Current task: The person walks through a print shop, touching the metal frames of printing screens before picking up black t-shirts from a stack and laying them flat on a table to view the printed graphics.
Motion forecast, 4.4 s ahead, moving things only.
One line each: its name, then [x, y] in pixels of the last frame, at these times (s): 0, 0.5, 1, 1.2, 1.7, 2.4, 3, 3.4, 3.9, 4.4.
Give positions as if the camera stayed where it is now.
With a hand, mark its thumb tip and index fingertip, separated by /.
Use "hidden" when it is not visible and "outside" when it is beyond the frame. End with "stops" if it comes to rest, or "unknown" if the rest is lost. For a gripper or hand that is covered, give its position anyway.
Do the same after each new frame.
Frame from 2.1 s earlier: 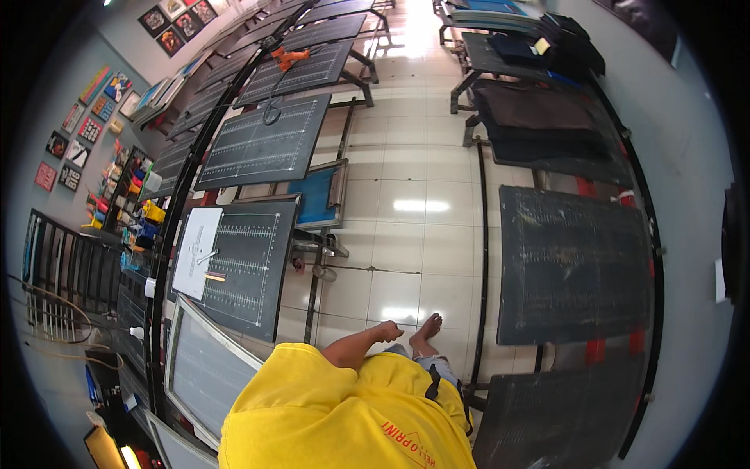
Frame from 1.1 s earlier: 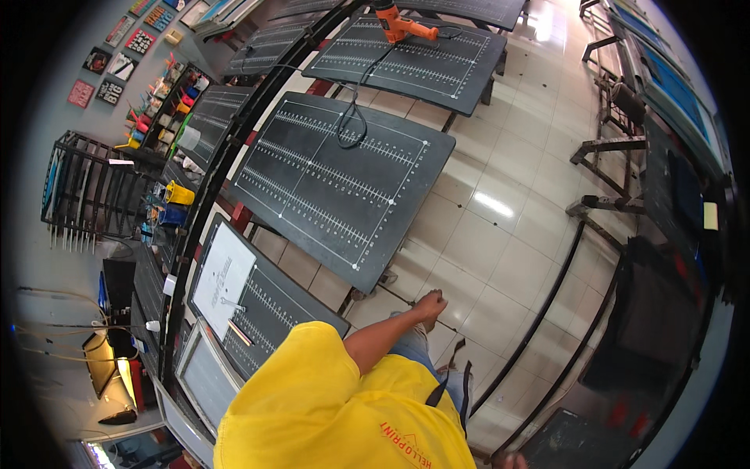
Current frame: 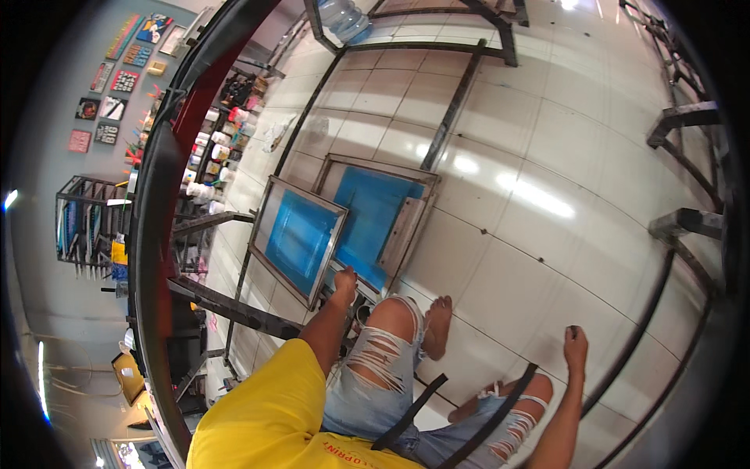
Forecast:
metal-framed blue printing screen with small white label: [298, 239] [298, 239] [298, 239] [306, 238] [307, 237] [321, 192] [448, 149] [547, 204] [653, 165] hidden
left hand: [351, 265]/[353, 267] [308, 283]/[309, 288] [284, 303]/[289, 306] [288, 307]/[295, 309] [289, 307]/[298, 307] [287, 266]/[299, 266] [351, 207]/[364, 219] [396, 234]/[404, 245] [403, 257]/[420, 269] outside/[498, 31]
right hand: [569, 327]/[570, 328] [557, 326]/[564, 323] [554, 314]/[561, 315] [552, 308]/[559, 310] [550, 308]/[556, 311] [557, 318]/[557, 318] [609, 293]/[592, 267] [610, 414]/[618, 378] unknown

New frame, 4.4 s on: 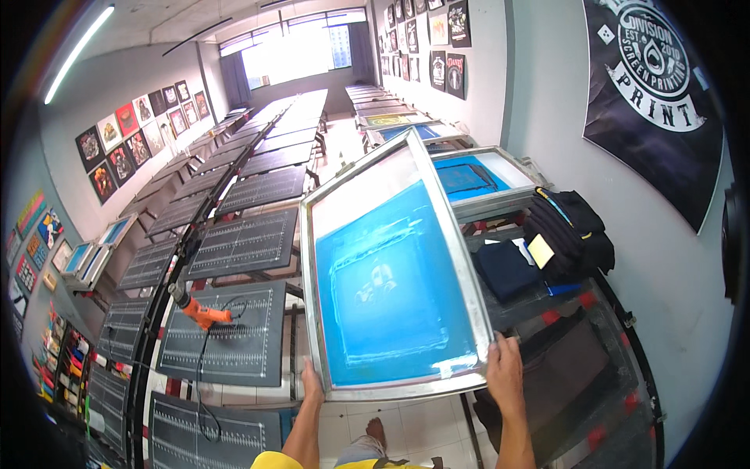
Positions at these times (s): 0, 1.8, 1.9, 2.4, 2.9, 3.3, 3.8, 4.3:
metal-framed blue printing screen with small white label: [387, 276] [458, 174] [459, 173] [453, 177] [455, 175] stops
left hand: [301, 357]/[320, 360] [394, 142]/[393, 158] [399, 141]/[398, 155] [408, 145]/[403, 159] [414, 147]/[407, 160] [413, 149]/[409, 162] [414, 151]/[410, 164] [392, 147]/[394, 155]
right hand: [493, 345]/[496, 333] [456, 215]/[465, 218] [454, 214]/[463, 217] [450, 211]/[458, 218] [450, 211]/[456, 221] [452, 217]/[458, 227] [453, 215]/[455, 223] [475, 231]/[463, 228]

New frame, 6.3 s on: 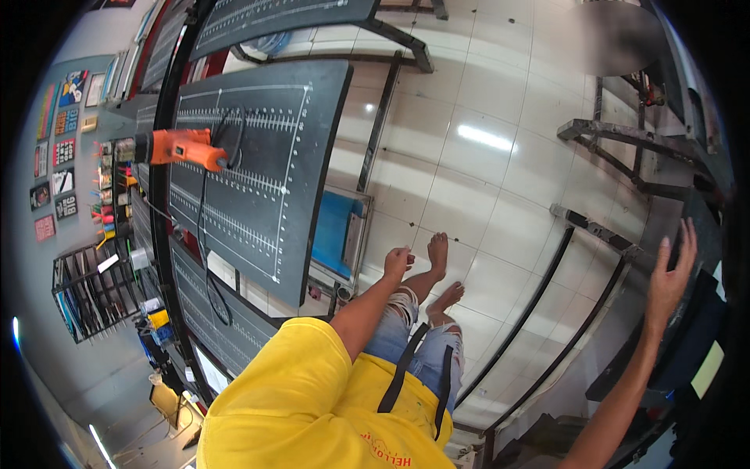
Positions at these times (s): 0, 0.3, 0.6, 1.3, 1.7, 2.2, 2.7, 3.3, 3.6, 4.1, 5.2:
metal-framed blue printing screen with squeegee: [332, 232] [332, 232] [332, 232] [326, 229] [327, 228] [328, 226] [382, 201] [454, 241] [473, 278] [466, 303] [455, 270]
left hand: [406, 246]/[410, 252] [371, 273]/[377, 275] [341, 286]/[348, 289] [332, 283]/[341, 280] [332, 282]/[341, 278] [319, 288]/[325, 283] [333, 272]/[343, 271] [358, 273]/[363, 280] [356, 291]/[363, 300] [328, 317]/[340, 316] [273, 318]/[301, 304]

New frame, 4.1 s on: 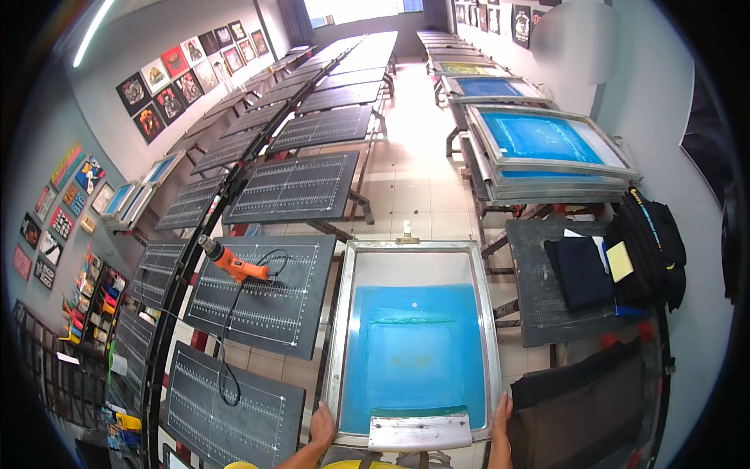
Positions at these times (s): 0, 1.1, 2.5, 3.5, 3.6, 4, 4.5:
metal-framed blue printing screen with squeegee: [412, 342] [395, 303] [419, 127] [393, 106] [396, 102] [412, 101] [391, 105]
left hand: [321, 401]/[328, 412] [287, 376]/[303, 382] [296, 138]/[314, 157] [295, 111]/[305, 130] [302, 106]/[311, 124] [325, 96]/[337, 113] [308, 108]/[316, 127]
right hand: [504, 392]/[498, 395] [501, 360]/[494, 364] [484, 169]/[498, 164] [436, 112]/[454, 113] [432, 107]/[450, 109] [426, 99]/[446, 104] [420, 97]/[437, 101]

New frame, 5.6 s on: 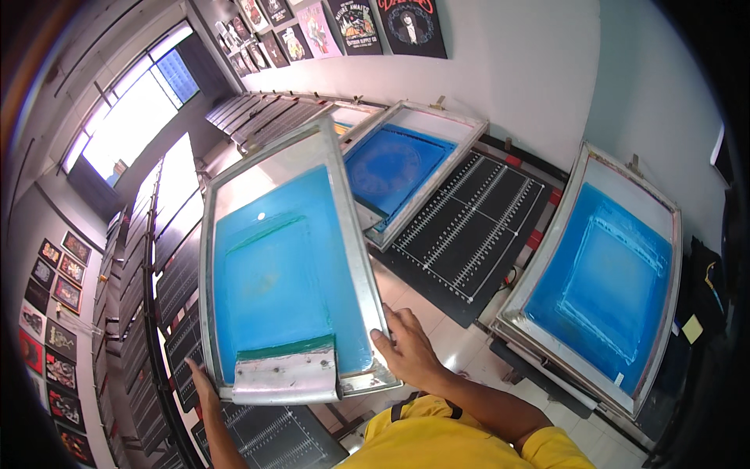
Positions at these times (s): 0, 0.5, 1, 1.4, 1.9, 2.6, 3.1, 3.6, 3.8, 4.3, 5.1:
metal-framed blue printing screen with squeegee: [287, 267] [335, 186] [368, 166] [382, 162] [381, 166] [382, 171] [384, 173] [384, 173] [382, 170] [437, 152] [437, 152]
left hand: [186, 358]/[214, 361] [224, 248]/[246, 264] [269, 190]/[278, 208] [296, 166]/[300, 180] [306, 165]/[309, 178] [310, 165]/[310, 179] [311, 166]/[314, 188] [314, 168]/[316, 182] [314, 168]/[314, 180] [314, 173]/[317, 170] [379, 280]/[386, 283]
right hand: [374, 335]/[383, 307] [406, 250]/[417, 243] [407, 229]/[423, 229] [402, 222]/[423, 227] [403, 223]/[424, 232] [406, 225]/[423, 232] [414, 233]/[426, 236] [416, 234]/[425, 235] [418, 239]/[428, 239] [425, 283]/[431, 280] [420, 398]/[425, 401]

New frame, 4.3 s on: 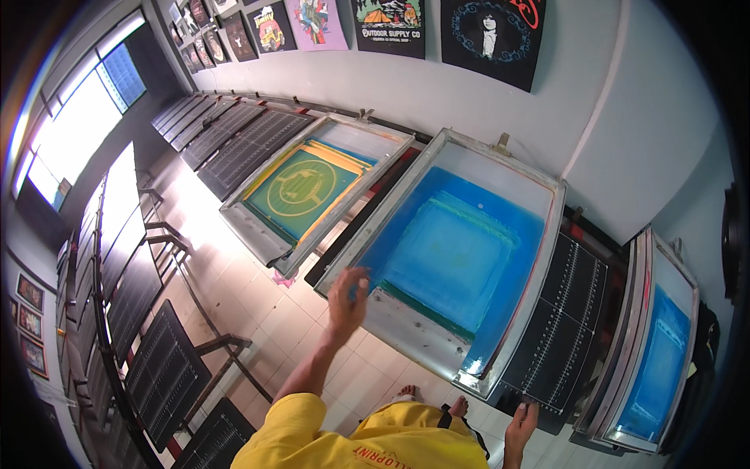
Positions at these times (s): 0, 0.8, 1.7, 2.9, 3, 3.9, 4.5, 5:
left hand: [364, 280]/[366, 272] [510, 443]/[511, 439] outside [641, 465]/[638, 463] [644, 464]/[641, 462] [673, 427]/[673, 421] stops
right hand: [521, 406]/[523, 398] [473, 464]/[477, 463] outside outside [638, 467]/[634, 467] [665, 441]/[666, 439] unknown

